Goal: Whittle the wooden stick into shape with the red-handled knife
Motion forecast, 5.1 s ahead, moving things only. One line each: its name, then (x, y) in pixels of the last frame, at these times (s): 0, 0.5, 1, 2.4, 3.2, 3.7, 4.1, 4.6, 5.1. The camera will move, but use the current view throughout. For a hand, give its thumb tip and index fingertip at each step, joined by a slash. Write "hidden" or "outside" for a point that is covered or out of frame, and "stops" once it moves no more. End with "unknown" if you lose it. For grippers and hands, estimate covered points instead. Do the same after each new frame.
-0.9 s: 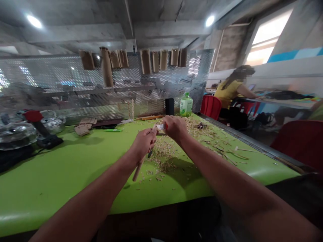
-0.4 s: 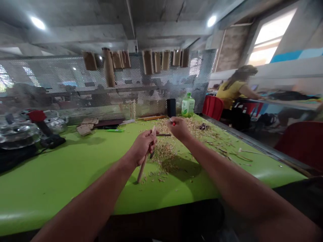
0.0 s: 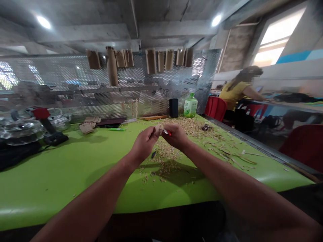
wooden stick: (156, 131) (157, 131) (157, 130) (157, 131) (157, 131) (156, 134) (153, 164) (144, 145) (143, 147)
red-handled knife: (168, 133) (167, 133) (168, 133) (168, 133) (167, 132) (166, 130) (192, 120) (173, 124) (173, 126)
left hand: (161, 131)/(158, 137) (161, 132)/(160, 137) (161, 132)/(159, 137) (161, 132)/(160, 137) (161, 132)/(158, 138) (161, 132)/(159, 140) (165, 139)/(168, 143) (147, 125)/(149, 125) (146, 122)/(150, 125)
right hand: (161, 131)/(169, 136) (160, 131)/(166, 137) (161, 131)/(167, 137) (161, 131)/(167, 137) (160, 131)/(168, 137) (165, 128)/(167, 131) (190, 121)/(188, 122) (172, 126)/(172, 127) (167, 126)/(168, 127)

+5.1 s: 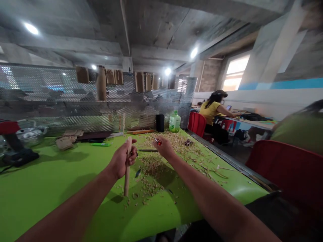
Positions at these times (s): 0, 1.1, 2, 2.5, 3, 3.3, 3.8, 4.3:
wooden stick: (128, 167) (128, 165) (123, 158) (134, 149) (136, 147) (134, 150) stops
red-handled knife: (158, 142) (154, 146) (161, 142) (156, 141) (145, 152) stops
left hand: (131, 140)/(136, 142) (129, 143)/(133, 144) (122, 137)/(127, 139) (138, 150)/(137, 151) (138, 149)/(139, 146) (140, 151)/(140, 149) stops
right hand: (154, 143)/(154, 143) (149, 145)/(149, 148) (155, 141)/(158, 146) (153, 138)/(154, 146) (143, 153)/(147, 159) (143, 154)/(148, 160) (142, 154)/(147, 160) (140, 158)/(143, 161)

